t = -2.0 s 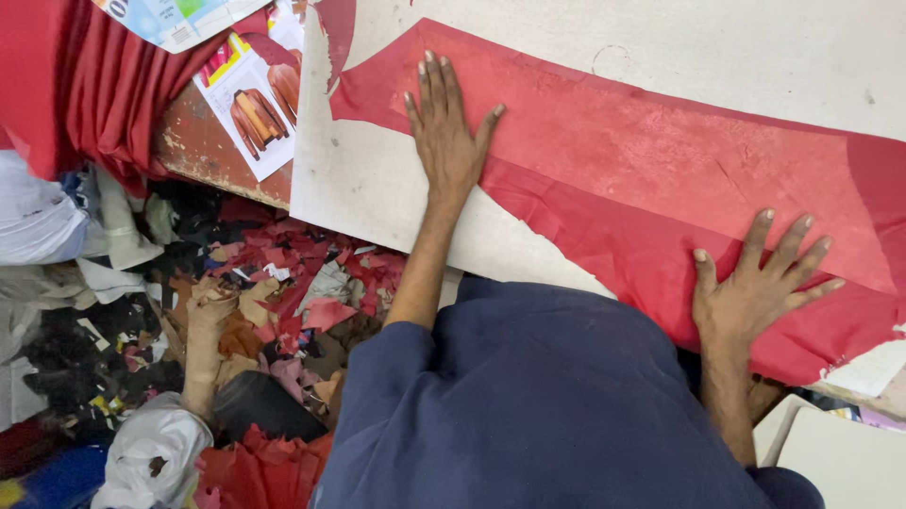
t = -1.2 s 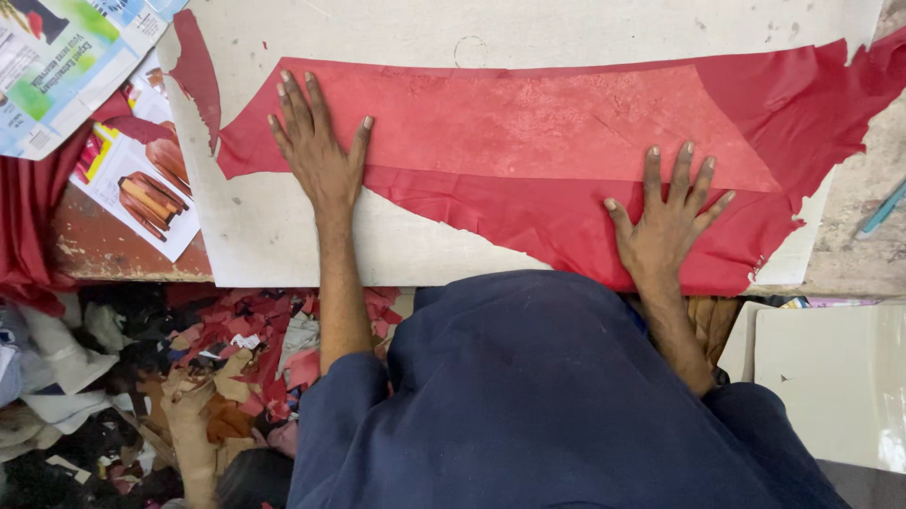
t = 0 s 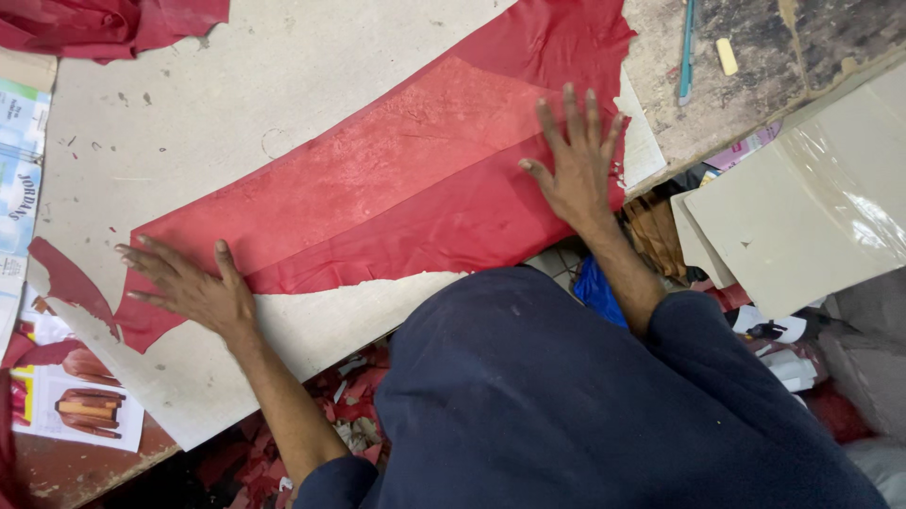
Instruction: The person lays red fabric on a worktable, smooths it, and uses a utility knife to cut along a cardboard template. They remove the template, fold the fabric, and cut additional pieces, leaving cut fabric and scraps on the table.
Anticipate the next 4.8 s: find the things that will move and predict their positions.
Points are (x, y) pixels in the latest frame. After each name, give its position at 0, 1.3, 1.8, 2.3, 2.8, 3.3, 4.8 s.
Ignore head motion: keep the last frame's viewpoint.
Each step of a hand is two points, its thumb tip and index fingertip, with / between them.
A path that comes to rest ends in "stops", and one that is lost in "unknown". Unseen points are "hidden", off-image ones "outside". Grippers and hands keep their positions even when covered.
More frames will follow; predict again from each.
teal utility knife: (687, 49) (500, 55) (565, 78) (628, 101) (631, 34) (364, 124) (351, 132)
salmon-red pattern template: (361, 177) (388, 169) stops
red leather sheet: (446, 219) (479, 229) stops
left hand: (221, 238)/(136, 236) (539, 111)/(462, 50) unknown
right hand: (518, 162)/(544, 101) (496, 61)/(479, 43) unknown

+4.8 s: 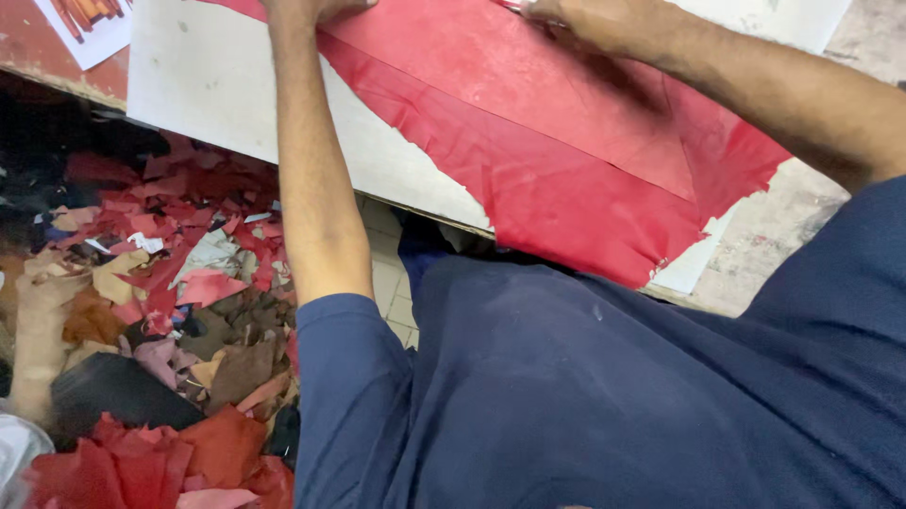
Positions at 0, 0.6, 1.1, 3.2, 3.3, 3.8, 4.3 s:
teal utility knife: (535, 11) (490, 23) (450, 33) (547, 124) (570, 135) (770, 221) outside
triangular red leather offcut: hidden (759, 133) (751, 117) stops
right hand: (543, 19)/(534, 18) (802, 87)/(734, 71) (472, 41)/(440, 20) (566, 133)/(542, 117) (589, 145)/(565, 127) (793, 233)/(752, 209) outside

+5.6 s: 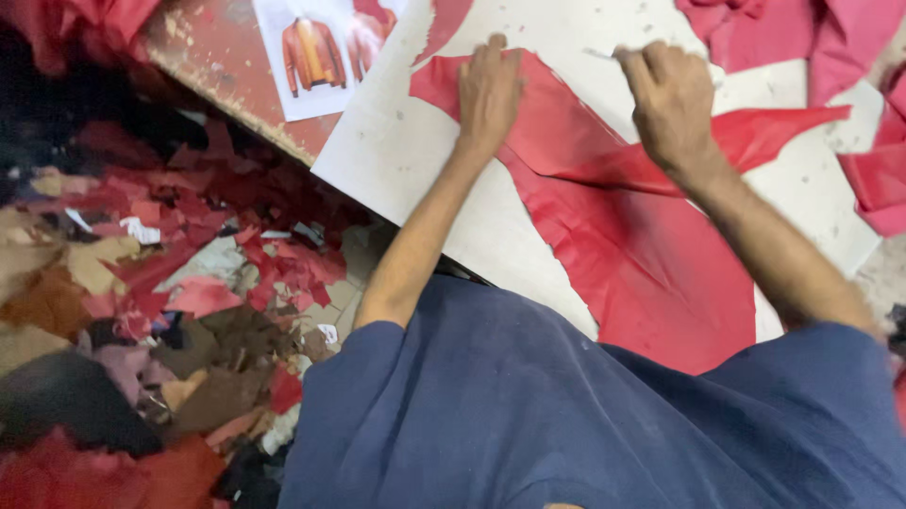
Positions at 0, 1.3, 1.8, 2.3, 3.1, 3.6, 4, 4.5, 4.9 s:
teal utility knife: (606, 55) (808, 398) stops
salmon-red pattern template: (623, 163) (736, 205) (730, 207) (697, 218) (689, 214) (687, 215) (682, 212) (691, 208) (681, 204)
red leather sheet: (602, 276) (602, 276) (519, 293) (486, 267) (507, 266) (515, 265) (529, 264) (550, 292) (560, 297)
long red leather panel: (672, 247) (646, 241) (660, 260) (680, 248) (665, 241) (666, 239) (677, 245) (687, 245) (674, 253)
left hand: (525, 76)/(519, 51) (617, 195)/(602, 173) (609, 206)/(614, 188) (603, 210)/(610, 196) (604, 211)/(610, 198) (605, 210)/(612, 197) (607, 208)/(612, 193) (640, 218)/(632, 200) (635, 215)/(628, 200)
right hand: (639, 72)/(628, 63) (793, 404)/(809, 400) (678, 323)/(711, 286) (652, 302)/(681, 261) (648, 278)/(680, 237) (656, 267)/(679, 232) (690, 254)/(712, 239) (708, 251)/(718, 240) (679, 276)/(681, 265)

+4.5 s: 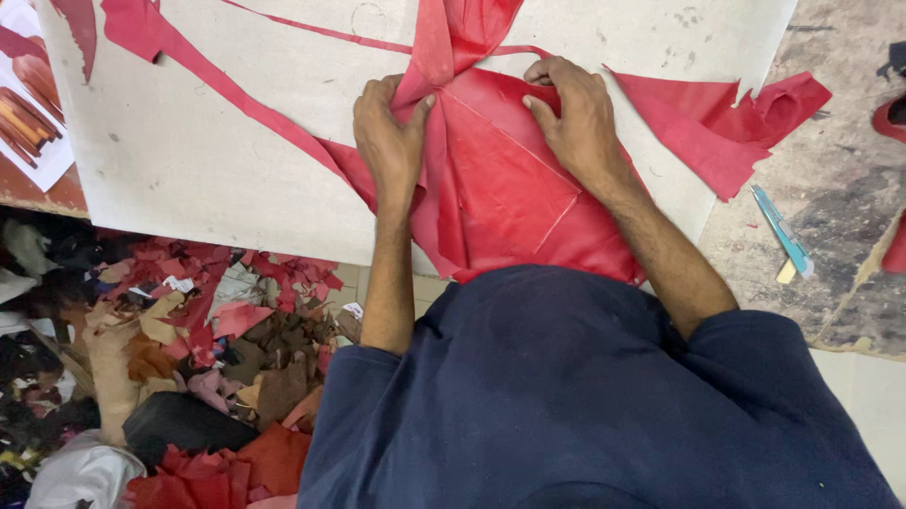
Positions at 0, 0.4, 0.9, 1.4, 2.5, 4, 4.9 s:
salmon-red pattern template: (450, 64) (446, 63) (454, 56) (462, 45) stops
red leather sheet: (428, 219) (427, 224) (435, 227) (469, 222) stops
long red leather panel: (503, 106) (496, 124) (502, 112) (516, 110) (511, 112) (513, 110) (563, 124)
left hand: (432, 101)/(404, 85) (428, 99)/(406, 87) (422, 98)/(392, 74) (522, 130)/(480, 78) (519, 142)/(525, 98) (519, 141)/(519, 97) (535, 90)/(545, 53)
right hand: (530, 103)/(533, 81) (513, 150)/(503, 138) (532, 117)/(530, 93) (521, 74)/(531, 74) (517, 70)/(544, 72) (511, 68)/(534, 70) (607, 102)/(615, 93)

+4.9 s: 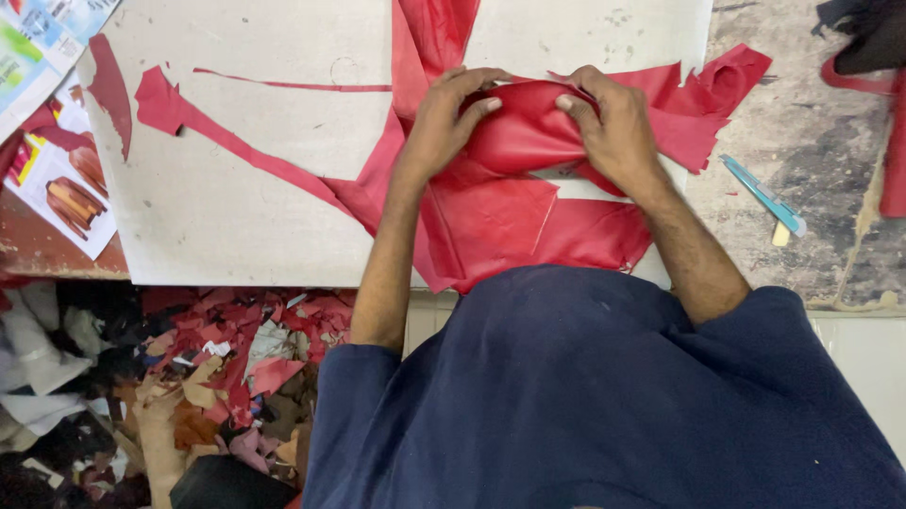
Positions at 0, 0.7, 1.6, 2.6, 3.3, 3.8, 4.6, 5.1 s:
long red leather panel: (527, 127) (599, 82) (630, 131) (677, 150) (665, 176) (684, 163) (674, 175) (689, 176)
left hand: (494, 101)/(496, 69) (542, 49)/(536, 60) (591, 84)/(592, 82) (639, 146)/(647, 129) (607, 158)/(599, 174) (622, 127)/(624, 153) (629, 139)/(606, 180) (637, 149)/(622, 176)
right hand: (562, 101)/(569, 93) (576, 179)/(565, 159) (658, 134)/(691, 92) (682, 160)/(687, 141) (698, 174)/(701, 154) (729, 158)/(726, 130) (712, 175)/(711, 151) (709, 181)/(711, 156)

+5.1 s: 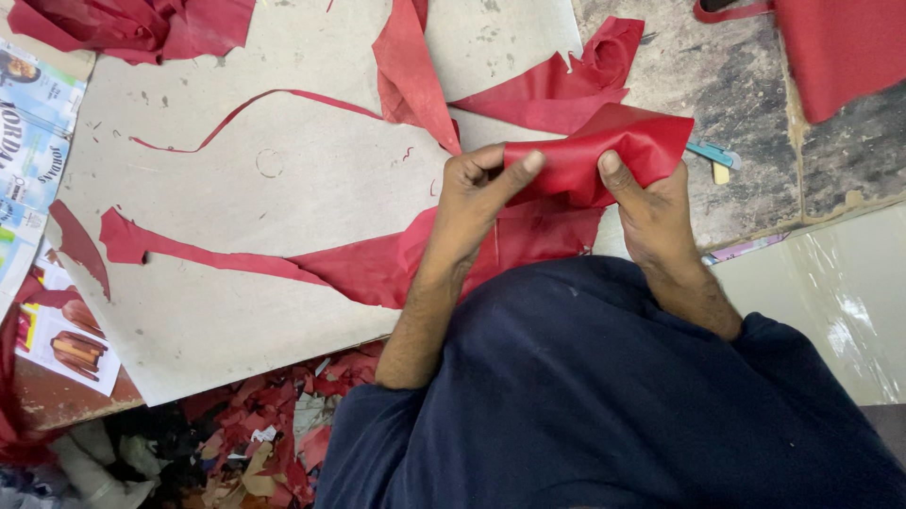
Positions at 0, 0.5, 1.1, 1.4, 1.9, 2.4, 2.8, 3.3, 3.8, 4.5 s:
long red leather panel: (587, 158) (584, 161) (599, 167) (721, 153) (368, 188) (316, 225) (291, 238) stops
left hand: (529, 151)/(527, 178) (517, 147)/(503, 193) (547, 174)/(535, 164) (593, 246)/(595, 208) (220, 247)/(205, 234) (394, 225)/(329, 195) (431, 257)/(410, 194) (427, 283)/(434, 209) (421, 289)/(441, 217) (415, 309)/(449, 227)
right hand: (608, 157)/(605, 132) (607, 158)/(600, 143) (621, 167)/(623, 143) (837, 100)/outside (519, 159)/(518, 143) (491, 189)/(501, 156) (353, 190)/(329, 152) (348, 187)/(345, 165) (343, 199)/(346, 190) (338, 195)/(335, 198)

